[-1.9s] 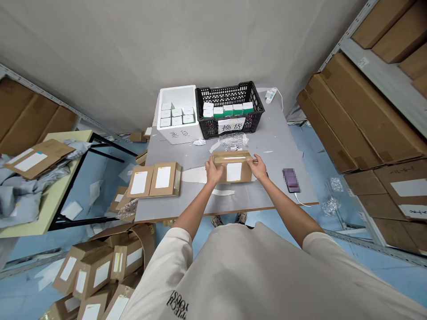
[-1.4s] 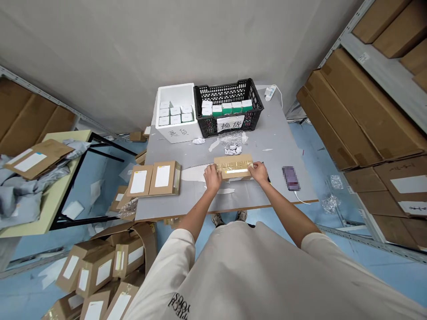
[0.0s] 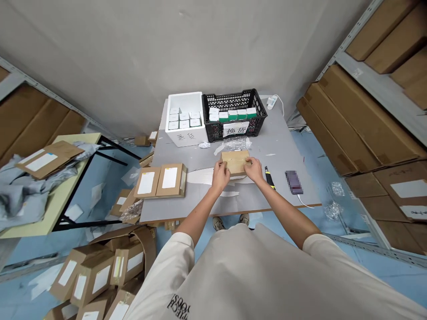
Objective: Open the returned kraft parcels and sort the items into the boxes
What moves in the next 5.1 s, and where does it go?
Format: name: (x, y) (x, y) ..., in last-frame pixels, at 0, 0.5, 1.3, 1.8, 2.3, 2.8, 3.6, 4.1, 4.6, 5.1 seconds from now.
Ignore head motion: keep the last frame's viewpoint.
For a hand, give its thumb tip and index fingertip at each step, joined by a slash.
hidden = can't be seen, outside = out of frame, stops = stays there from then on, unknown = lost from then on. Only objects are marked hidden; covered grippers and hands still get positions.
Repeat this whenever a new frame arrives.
taped kraft cardboard parcel: (236, 163) (235, 164) (211, 168) (232, 170) (235, 170) (237, 170) (237, 170) (233, 171) stops
yellow and black utility knife: (270, 179) (270, 179) (270, 179) (270, 179) (270, 179) (270, 176) (273, 160) (235, 168) (229, 169) (229, 169)
left hand: (227, 169)/(228, 163) (238, 172)/(240, 167) (201, 175)/(202, 169) (219, 181)/(220, 175) (226, 184)/(228, 177) (232, 184)/(232, 175) (232, 187)/(232, 175) (227, 187)/(228, 176) stops
right hand: (246, 166)/(246, 162) (251, 162)/(250, 161) (229, 173)/(229, 170) (249, 176)/(248, 173) (257, 177)/(254, 175) (271, 182)/(271, 180) (274, 162)/(271, 162) (237, 170)/(235, 169) (230, 171)/(229, 170) (229, 170)/(229, 170)

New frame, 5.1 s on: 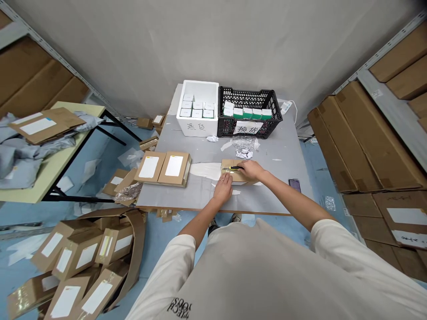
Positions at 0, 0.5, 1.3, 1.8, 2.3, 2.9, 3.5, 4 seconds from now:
yellow and black utility knife: (238, 168) (238, 168) (255, 168) (272, 170) (283, 172) (268, 173) (269, 174) (274, 184)
left hand: (230, 187)/(235, 176) (232, 188)/(235, 176) (232, 187)/(233, 175) (232, 186)/(234, 175) (249, 183)/(249, 172) (244, 184)/(245, 174) stops
right hand: (239, 169)/(238, 168) (238, 171)/(238, 170) (255, 170)/(254, 170) (274, 171)/(272, 172) (285, 175)/(282, 175) (272, 174)/(269, 175) (270, 177)/(269, 179) (269, 182)/(270, 186)

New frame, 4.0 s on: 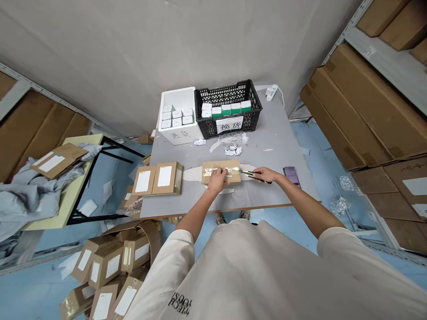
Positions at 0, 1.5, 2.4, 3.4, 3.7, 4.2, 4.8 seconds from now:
yellow and black utility knife: (258, 178) (249, 172) (260, 164) (230, 166) (232, 172) (243, 164) (238, 175)
left hand: (227, 183)/(227, 172) (225, 170)/(224, 161) (224, 170)/(224, 161) (211, 179)/(211, 173) (213, 173)/(214, 168) (234, 178)/(225, 163) (222, 184)/(224, 169)
right hand: (252, 177)/(255, 180) (250, 175)/(247, 169) (259, 168)/(256, 161) (231, 170)/(230, 165) (232, 177)/(231, 172) (240, 165)/(241, 163) (233, 173)/(234, 173)

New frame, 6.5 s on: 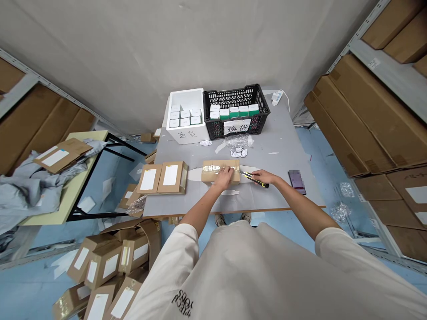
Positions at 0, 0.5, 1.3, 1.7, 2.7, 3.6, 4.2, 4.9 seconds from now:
taped kraft cardboard parcel: (221, 172) (220, 170) (220, 170) (221, 171) (221, 171) (222, 173) (228, 167) (230, 175)
yellow and black utility knife: (256, 180) (257, 175) (249, 173) (251, 172) (260, 164) (242, 168) (249, 169) (250, 167)
left hand: (230, 181)/(234, 171) (228, 169)/(230, 161) (228, 170)/(229, 160) (228, 169)/(230, 161) (229, 171)/(229, 162) (214, 179)/(207, 167) (217, 179)/(214, 167) (216, 177)/(213, 172)
right hand: (250, 178)/(252, 182) (253, 172)/(253, 174) (248, 176)/(246, 170) (251, 175)/(249, 169) (260, 167)/(260, 162) (240, 173)/(241, 167) (247, 171)/(248, 167) (249, 169)/(250, 166)

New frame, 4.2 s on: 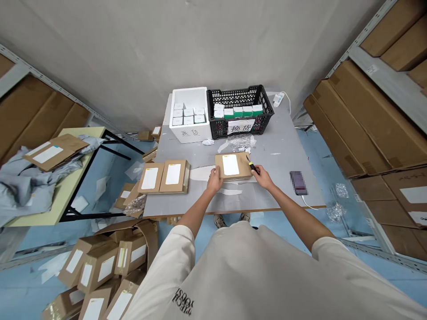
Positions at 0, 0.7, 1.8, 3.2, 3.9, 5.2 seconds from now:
taped kraft cardboard parcel: (234, 166) (236, 175) (232, 169) (234, 168) stops
yellow and black utility knife: (254, 168) (256, 166) (233, 167) (254, 163) (272, 163) (268, 169)
left hand: (222, 179)/(219, 166) (221, 176)/(219, 171) (222, 184)/(224, 174) (224, 179)/(223, 171) (226, 177)/(226, 171) (241, 179)/(241, 168)
right hand: (253, 170)/(253, 167) (255, 169)/(255, 165) (231, 167)/(229, 167) (253, 165)/(255, 168) (273, 163)/(273, 166) (265, 169)/(264, 172)

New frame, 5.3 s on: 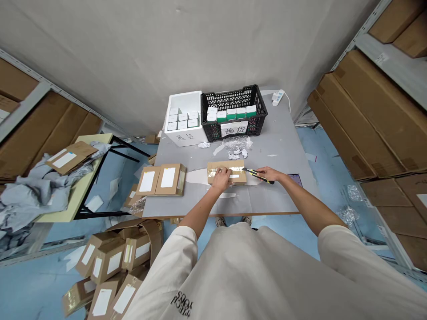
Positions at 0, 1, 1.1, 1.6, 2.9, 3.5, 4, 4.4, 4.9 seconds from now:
left hand: (231, 183)/(232, 172) (232, 183)/(232, 172) (232, 183)/(232, 172) (232, 183)/(232, 172) (231, 184)/(232, 172) (231, 184)/(232, 173) (232, 183)/(233, 172) (231, 183)/(232, 174) (242, 182)/(243, 171)

